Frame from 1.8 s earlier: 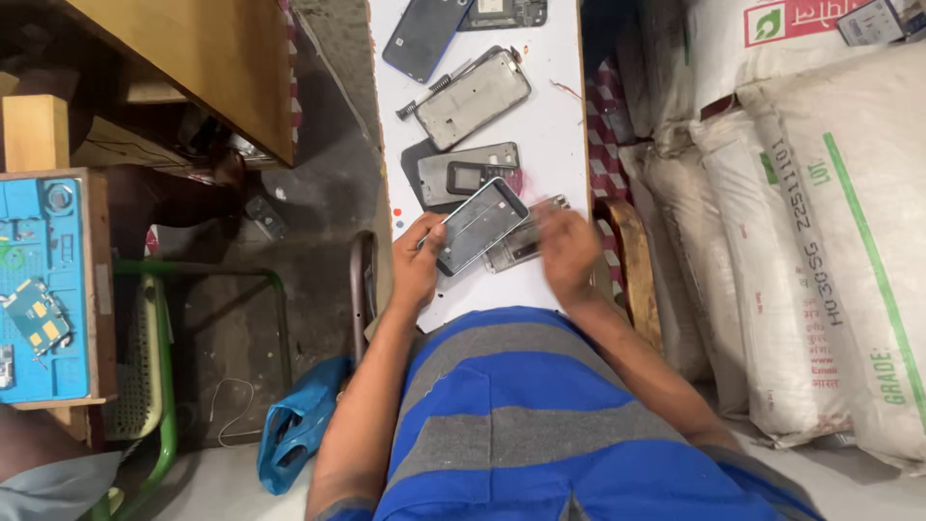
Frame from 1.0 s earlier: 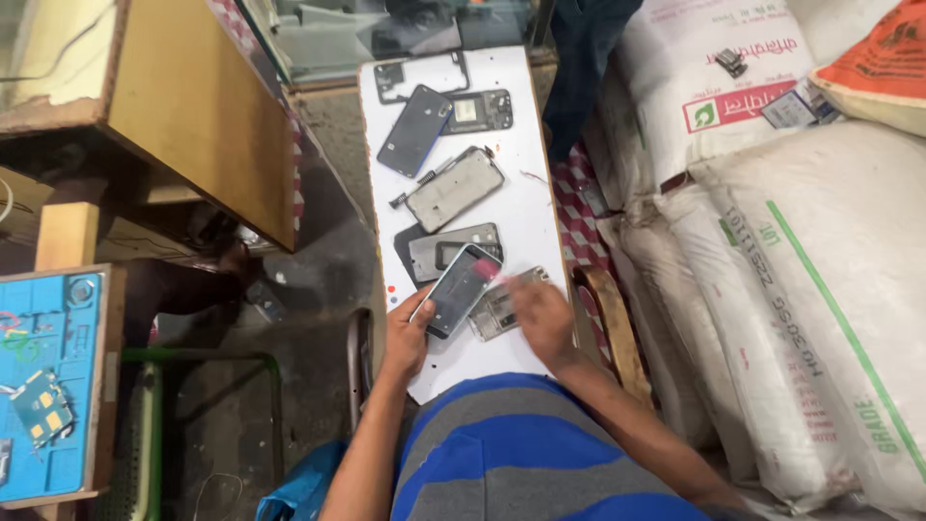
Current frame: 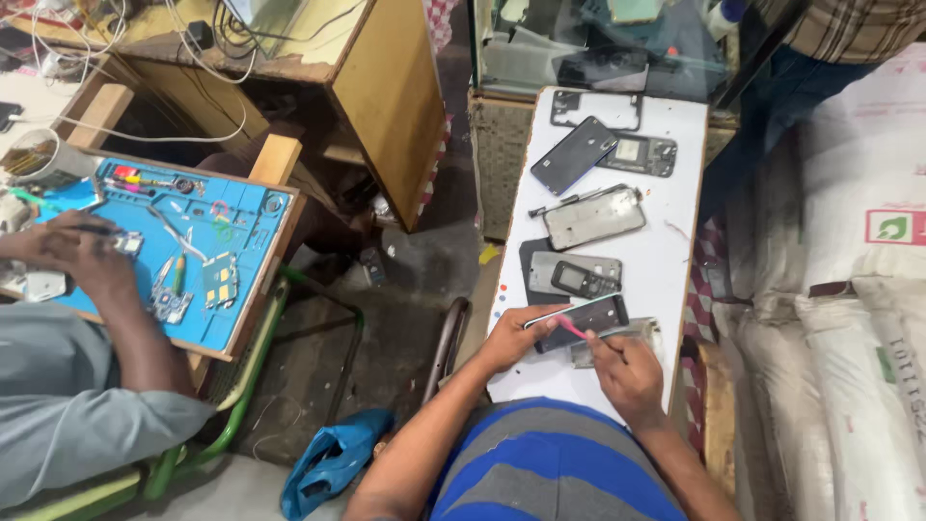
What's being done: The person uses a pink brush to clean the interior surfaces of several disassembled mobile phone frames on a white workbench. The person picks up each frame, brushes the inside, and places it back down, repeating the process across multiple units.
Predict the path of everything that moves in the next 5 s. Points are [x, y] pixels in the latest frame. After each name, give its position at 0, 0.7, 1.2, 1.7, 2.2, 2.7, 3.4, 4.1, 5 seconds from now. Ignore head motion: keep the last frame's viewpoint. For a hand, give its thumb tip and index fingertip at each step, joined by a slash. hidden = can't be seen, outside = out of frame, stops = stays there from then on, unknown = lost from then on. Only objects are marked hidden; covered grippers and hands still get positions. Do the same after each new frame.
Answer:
black phone frame with screen: [579, 321] [583, 322] [585, 330] [599, 324] [608, 327] [569, 301] [578, 308] [579, 315] [593, 321]
pink brush: [580, 333] [582, 334] [609, 312] [620, 321] [618, 337] [595, 318] [621, 313] [613, 312] [561, 333]
left hand: [557, 323]/[565, 307] [555, 321]/[566, 309] [563, 332]/[570, 321] [576, 340]/[585, 320] [587, 374]/[602, 335] [556, 323]/[555, 282] [545, 315]/[570, 295] [546, 318]/[576, 298] [527, 301]/[583, 300]
right hand: [605, 346]/[597, 329] [605, 347]/[598, 329] [613, 339]/[611, 320] [629, 341]/[635, 322] [624, 348]/[628, 335] [608, 341]/[605, 321] [621, 336]/[625, 319] [614, 341]/[607, 319] [580, 355]/[567, 332]

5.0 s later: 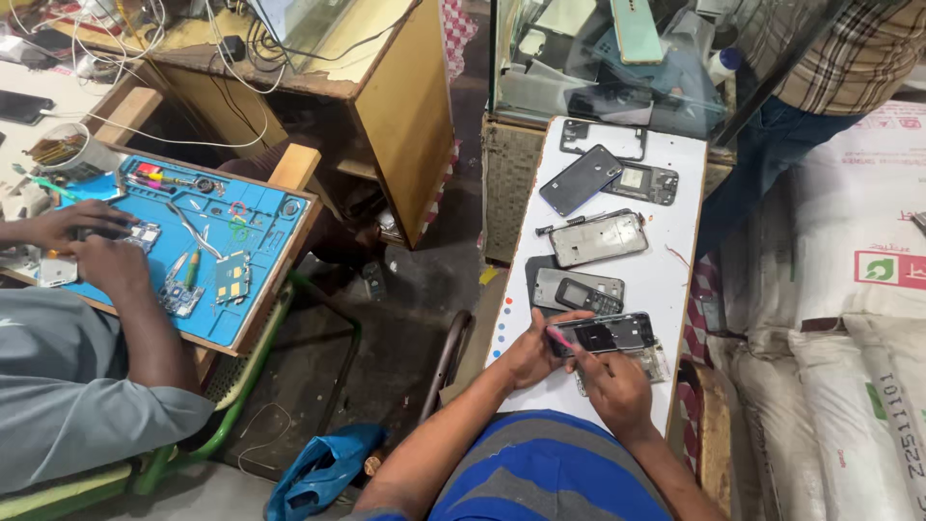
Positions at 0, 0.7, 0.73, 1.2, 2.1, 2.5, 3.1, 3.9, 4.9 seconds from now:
black phone frame with screen: [600, 334] [601, 315] [601, 315] [601, 318] [595, 314] [596, 308] [598, 316] [595, 322] [596, 325]
pink brush: [569, 344] [587, 334] [584, 335] [598, 333] [624, 321] [614, 326] [575, 326] [621, 330] [652, 318]
left hand: [537, 311]/[590, 314] [546, 305]/[581, 298] [546, 306]/[582, 298] [553, 309]/[585, 300] [550, 307]/[578, 298] [549, 302]/[577, 296] [546, 303]/[574, 300] [569, 325]/[582, 308] [569, 326]/[582, 310]
right hand: [586, 367]/[575, 343] [605, 356]/[598, 334] [603, 358]/[596, 334] [607, 354]/[602, 336] [620, 346]/[620, 328] [615, 347]/[616, 329] [597, 344]/[593, 336] [622, 348]/[624, 327] [644, 345]/[649, 325]

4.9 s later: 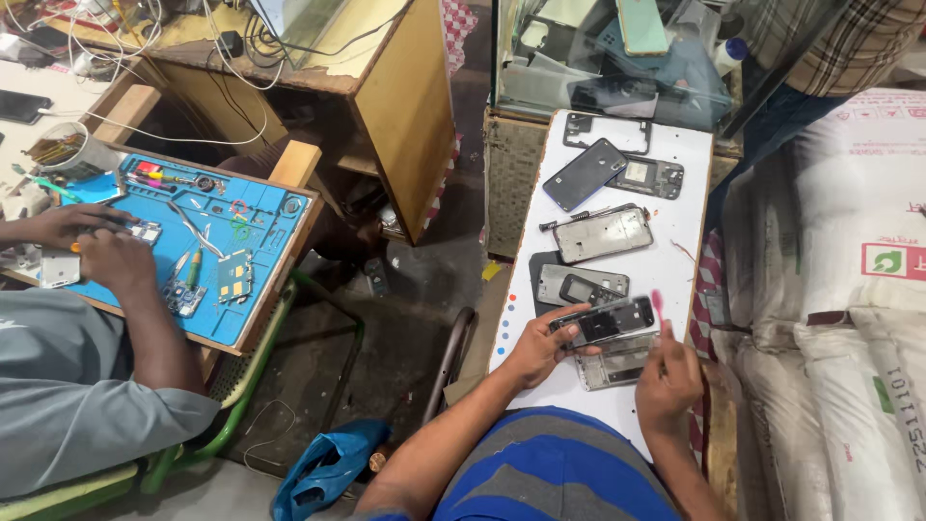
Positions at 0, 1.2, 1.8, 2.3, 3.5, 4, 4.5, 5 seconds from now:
black phone frame with screen: [603, 323] [591, 314] [596, 324] [608, 329] [594, 327] [598, 328] [624, 342] [618, 337]
pink brush: [661, 316] [632, 323] [625, 342] [652, 333] [642, 341] [646, 342] [632, 346] [640, 334]
left hand: [575, 325]/[589, 307] [561, 315]/[577, 307] [568, 326]/[584, 320] [584, 329]/[600, 321] [568, 330]/[583, 322] [572, 345]/[579, 329] [597, 370]/[608, 335] [605, 359]/[593, 343]
right hand: [653, 343]/[658, 323] [645, 342]/[646, 333] [652, 362]/[647, 345] [655, 356]/[657, 330] [650, 364]/[652, 341] [651, 363]/[654, 341] [639, 368]/[638, 348] [644, 352]/[648, 333]

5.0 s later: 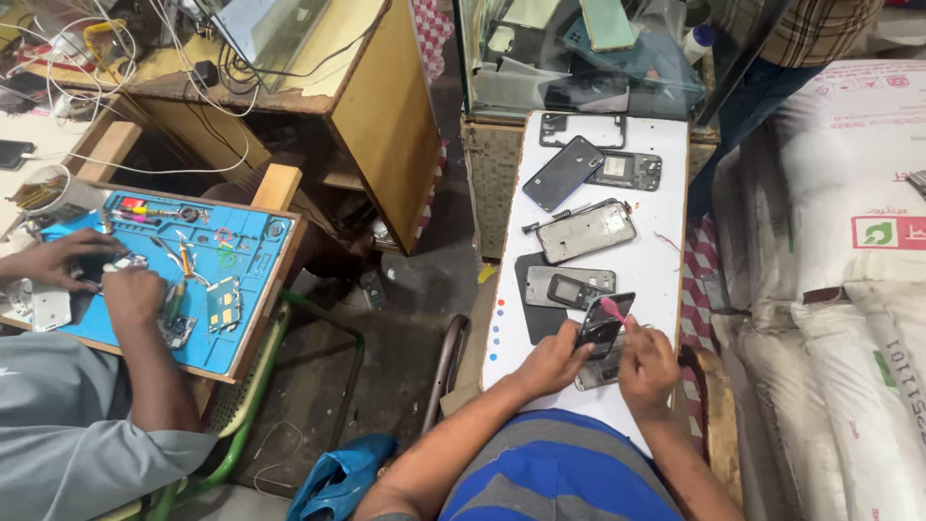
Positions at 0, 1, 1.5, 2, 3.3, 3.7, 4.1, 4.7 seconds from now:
black phone frame with screen: [602, 324] [583, 325] [586, 321] [582, 322] [590, 309] stops
pink brush: [621, 318] [599, 334] [602, 330] [610, 320] [620, 296] [591, 312] [613, 309] [595, 318]
left hand: [590, 347]/[578, 332] [590, 347]/[588, 336] [590, 347]/[586, 341] [587, 343]/[583, 336] [589, 328]/[579, 321] stops
right hand: [626, 336]/[627, 317] [610, 347]/[609, 328] [614, 349]/[614, 331] [620, 340]/[622, 318] [627, 325]/[626, 307] [617, 329]/[617, 307] stops

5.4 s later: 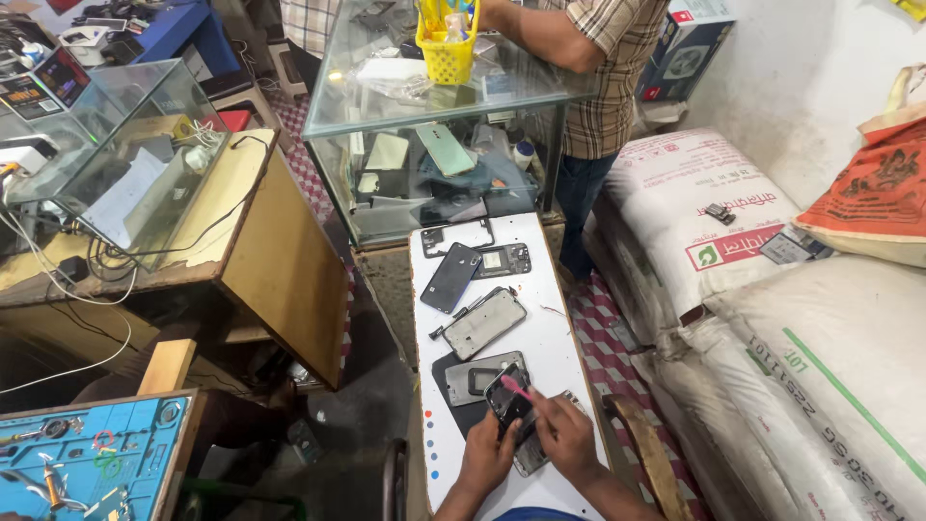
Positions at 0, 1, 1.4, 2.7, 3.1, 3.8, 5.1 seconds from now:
pink brush: [524, 394] [524, 381] [521, 393] [533, 382] [539, 381] [549, 368] [510, 397]
left hand: [517, 420]/[509, 413] [512, 417]/[504, 410] [516, 415]/[507, 405] [491, 405]/[499, 403] [487, 406]/[494, 402] [498, 416]/[501, 424] [489, 411]/[493, 400]
right hand: [538, 411]/[531, 386] [537, 405]/[531, 384] [539, 402]/[535, 384] [543, 397]/[542, 377] [545, 398]/[543, 377] [550, 394]/[544, 380] [534, 411]/[526, 399]

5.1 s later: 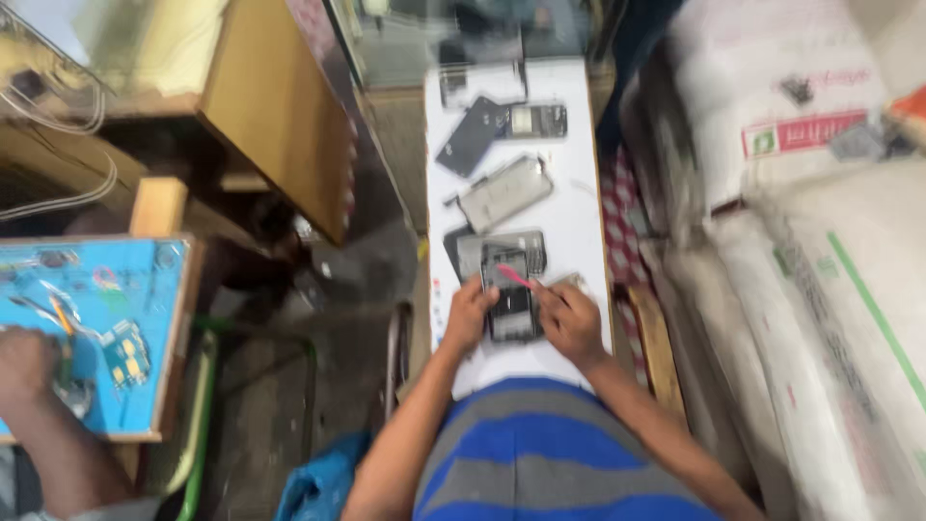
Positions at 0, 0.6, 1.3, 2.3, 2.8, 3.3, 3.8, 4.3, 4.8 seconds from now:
pink brush: [522, 281] [534, 273] [521, 289] [518, 291] [535, 277] [529, 280] [531, 277] [545, 265] [528, 283]
left hand: [497, 292]/[502, 281] [485, 289]/[507, 279] [490, 290]/[506, 282] [496, 293]/[508, 291] stops
right hand: [546, 297]/[540, 285] [551, 300]/[546, 273] [547, 313]/[535, 287] [544, 309]/[533, 287] [552, 304]/[545, 276] [551, 306]/[542, 278] [552, 302]/[545, 276] [558, 295]/[554, 268] [547, 306]/[540, 281]

